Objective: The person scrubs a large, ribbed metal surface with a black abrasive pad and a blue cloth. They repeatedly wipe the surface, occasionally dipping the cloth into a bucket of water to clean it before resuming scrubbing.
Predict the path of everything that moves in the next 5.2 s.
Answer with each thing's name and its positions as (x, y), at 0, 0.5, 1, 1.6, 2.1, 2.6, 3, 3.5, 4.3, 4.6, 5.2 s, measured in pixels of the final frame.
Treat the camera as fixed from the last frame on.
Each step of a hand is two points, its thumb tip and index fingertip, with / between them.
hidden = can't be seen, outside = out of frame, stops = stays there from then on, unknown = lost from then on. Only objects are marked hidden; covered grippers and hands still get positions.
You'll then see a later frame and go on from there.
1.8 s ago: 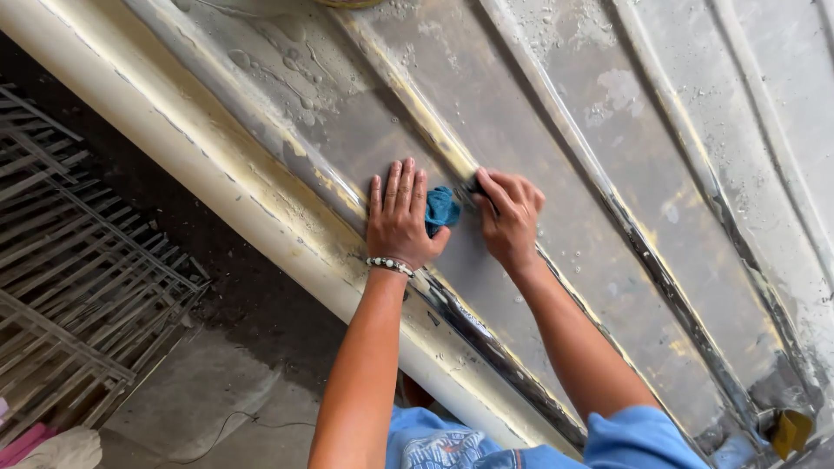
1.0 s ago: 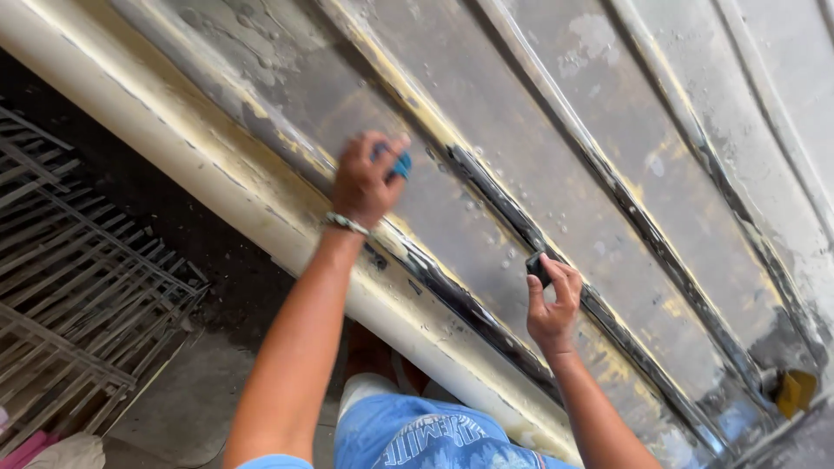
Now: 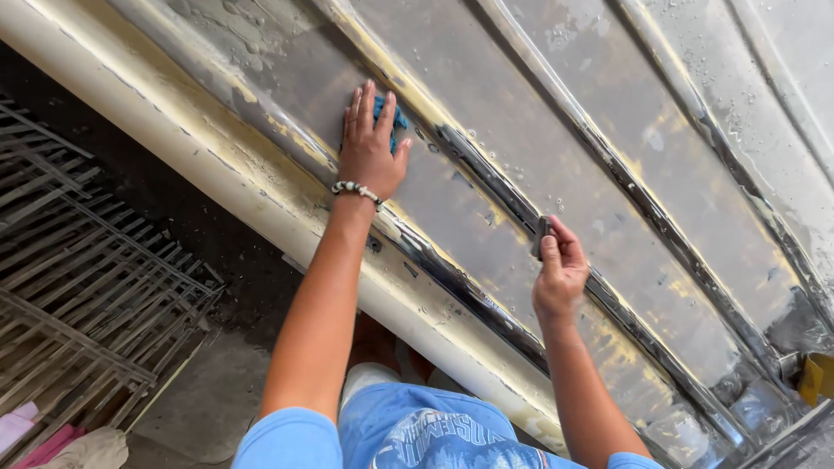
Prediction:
blue cloth: (386, 119) (511, 282) stops
black abrasive pad: (542, 237) (518, 226) (366, 174) (414, 231) (402, 225) (360, 186) (364, 185) (377, 202) (406, 229) (373, 193) (435, 245)
left hand: (405, 140)/(389, 92) (452, 228)/(432, 182) (336, 125)/(321, 85) (305, 115)/(297, 85) (294, 119)/(284, 94) (268, 128)/(265, 95) (334, 183)/(290, 138) (349, 204)/(312, 141) (348, 219)/(308, 134) (351, 218)/(313, 134) (352, 217)/(314, 130)
right hand: (550, 239)/(555, 220) (518, 236)/(525, 214) (376, 193)/(358, 174) (416, 244)/(402, 231) (408, 231)/(390, 221) (370, 199)/(353, 188) (372, 191)/(352, 181) (386, 205)/(368, 197) (412, 237)/(396, 228) (389, 214)/(371, 202) (427, 257)/(423, 247)

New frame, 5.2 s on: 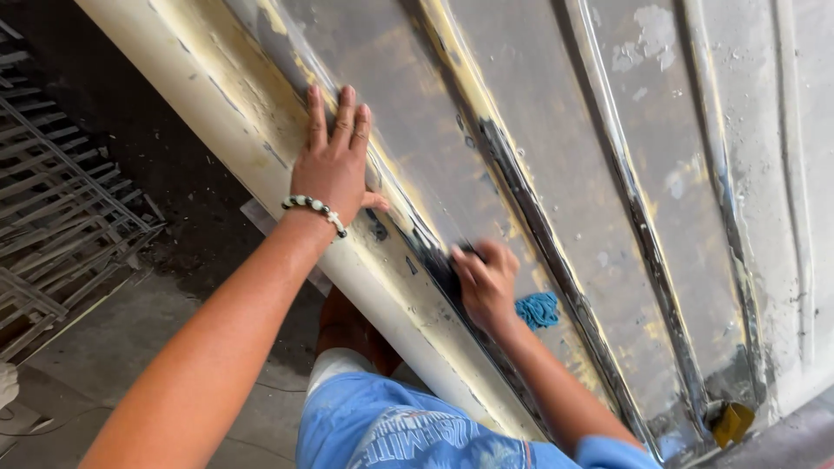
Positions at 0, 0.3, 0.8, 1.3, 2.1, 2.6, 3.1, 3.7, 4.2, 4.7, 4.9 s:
black abrasive pad: (467, 254) (421, 183) (432, 201) (463, 251) (432, 206) (455, 239) (477, 263) (468, 254) (461, 209) (444, 160) (474, 220)
left hand: (385, 207)/(364, 103) (381, 205)/(362, 102) (382, 204)/(366, 104) (386, 211)/(363, 108) (386, 209)/(369, 113) (388, 216)/(351, 112) (407, 238)/(361, 115) (414, 234)/(366, 110) (422, 241)/(374, 118) stops
right hand: (455, 264)/(454, 254) (414, 202)/(416, 195) (421, 212)/(421, 203) (451, 259)/(451, 253) (421, 219)/(419, 207) (449, 250)/(443, 238) (477, 280)/(465, 265) (464, 269)/(457, 254) (459, 229)/(450, 210) (441, 180)/(430, 160) (480, 242)/(467, 224)

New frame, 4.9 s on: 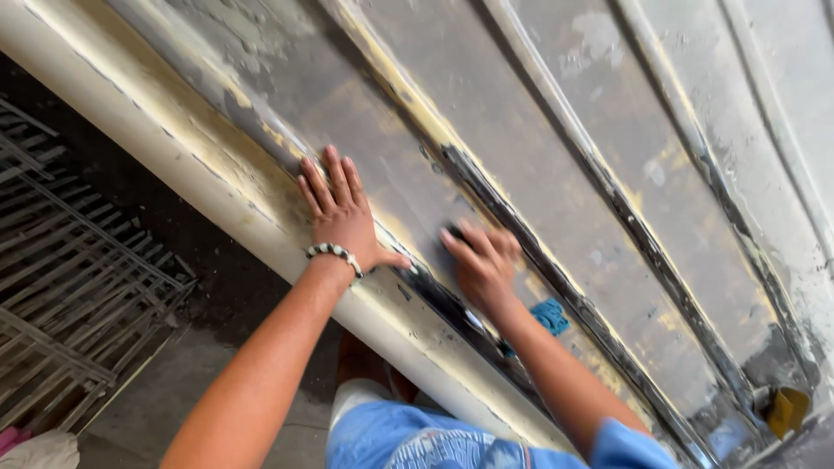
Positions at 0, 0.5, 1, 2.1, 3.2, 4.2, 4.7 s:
black abrasive pad: (453, 233) (456, 228) (468, 223) (370, 92) (409, 145) (341, 75) (364, 109)
left hand: (408, 262)/(343, 155) (410, 259)/(341, 153) (413, 259)/(344, 156) (403, 267)/(343, 159) (388, 180)/(352, 127) (377, 185)/(354, 128) (376, 178)/(353, 123)
right hand: (463, 253)/(446, 238) (458, 245)/(445, 228) (466, 236)/(452, 218) (376, 116)/(367, 91) (404, 163)/(397, 142) (365, 99)/(338, 68) (394, 129)/(366, 104)

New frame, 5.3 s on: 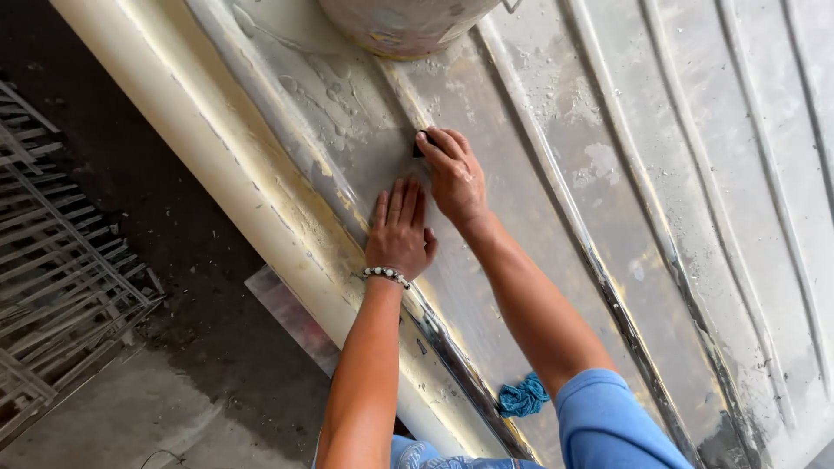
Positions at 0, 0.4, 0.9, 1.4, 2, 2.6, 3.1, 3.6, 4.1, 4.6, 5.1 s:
blue cloth: (523, 397) (523, 397) (523, 397) (523, 397) (523, 397) (523, 397) (523, 397) (518, 380) (476, 343) (455, 221) (436, 133)
black abrasive pad: (422, 143) (424, 155) (461, 210) (449, 205) (519, 326) (519, 332) (543, 353) (481, 342) hidden hidden hidden
left hand: (426, 230)/(417, 185) (429, 227)/(420, 184) (426, 223)/(418, 182) (433, 224)/(432, 188) (457, 211)/(438, 165) (462, 211)/(442, 163) (528, 366)/(530, 330) (492, 346)/(498, 323) (486, 358)/(481, 344) (436, 226)/(437, 224) (468, 146)/(472, 140)
right hand: (438, 165)/(424, 139) (426, 173)/(423, 146) (458, 221)/(463, 197) (443, 217)/(452, 193) (508, 336)/(520, 319) (508, 342)/(522, 326) (536, 354)/(546, 344) (513, 407)/(546, 380) (514, 374)/(502, 356) (452, 264)/(444, 246) (494, 115)/(434, 140)

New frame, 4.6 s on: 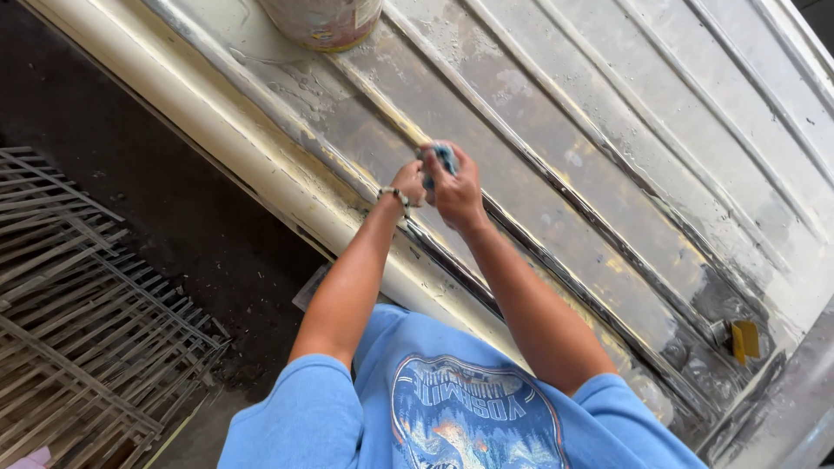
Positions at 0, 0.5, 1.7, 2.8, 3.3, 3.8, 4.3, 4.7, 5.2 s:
blue cloth: (442, 162) (411, 107) (378, 162) (460, 212) (577, 322) (670, 429) (612, 340) (602, 339) (648, 384)
black abrasive pad: hidden hidden (320, 183) (444, 216) hidden hidden hidden (595, 342) (589, 347)
left hand: (431, 172)/(432, 171) (437, 111)/(441, 108) (325, 168)/(326, 173) (449, 207)/(450, 201) (579, 314)/(602, 310) (594, 343)/(616, 341) (592, 349)/(603, 342) (598, 339)/(600, 337) (597, 353)/(591, 349)
right hand: (425, 153)/(421, 151) (412, 58)/(393, 88) (341, 163)/(343, 133) (461, 225)/(469, 199) (581, 325)/(597, 309) (696, 429)/(703, 427) (628, 349)/(630, 343) (606, 349)/(619, 334) (699, 397)/(684, 387)

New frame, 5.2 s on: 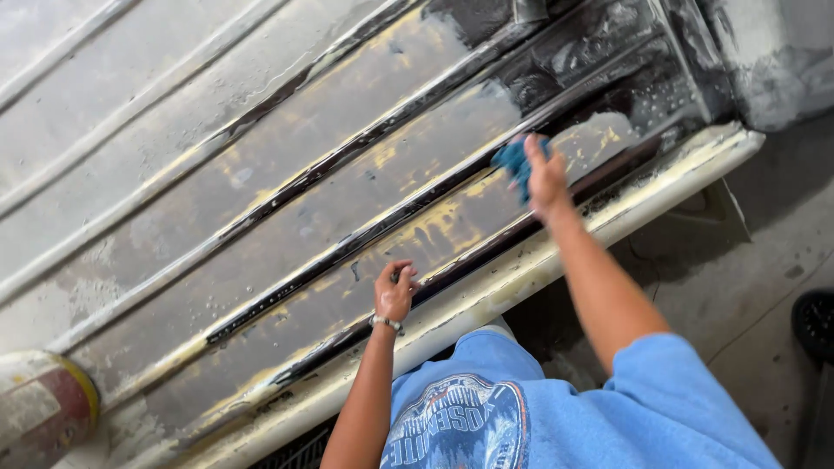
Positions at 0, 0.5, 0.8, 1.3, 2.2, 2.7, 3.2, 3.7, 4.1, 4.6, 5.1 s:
blue cloth: (519, 160) (389, 271) (379, 272) (351, 295) (425, 273) (381, 298) (341, 319) (336, 289) (328, 274) (337, 284) (339, 287)
black abrasive pad: (396, 276) hidden hidden hidden hidden hidden hidden (268, 347) hidden hidden hidden
left hand: (408, 268)/(410, 263) (405, 253)/(414, 250) (393, 251)/(403, 259) (349, 324)/(343, 315) (415, 247)/(425, 246) (416, 252)/(417, 251) (362, 275)/(384, 284) (277, 344)/(261, 346) (265, 370)/(225, 356) (280, 375)/(241, 360) (282, 376)/(242, 362)
right hand: (531, 137)/(515, 144) (366, 285)/(374, 287) (359, 267)/(374, 286) (358, 320)/(339, 303) (432, 258)/(422, 252) (359, 294)/(366, 309) (325, 307)/(319, 295) (334, 320)/(320, 275) (332, 307)/(316, 264) (338, 312)/(324, 275) (344, 313)/(327, 280)

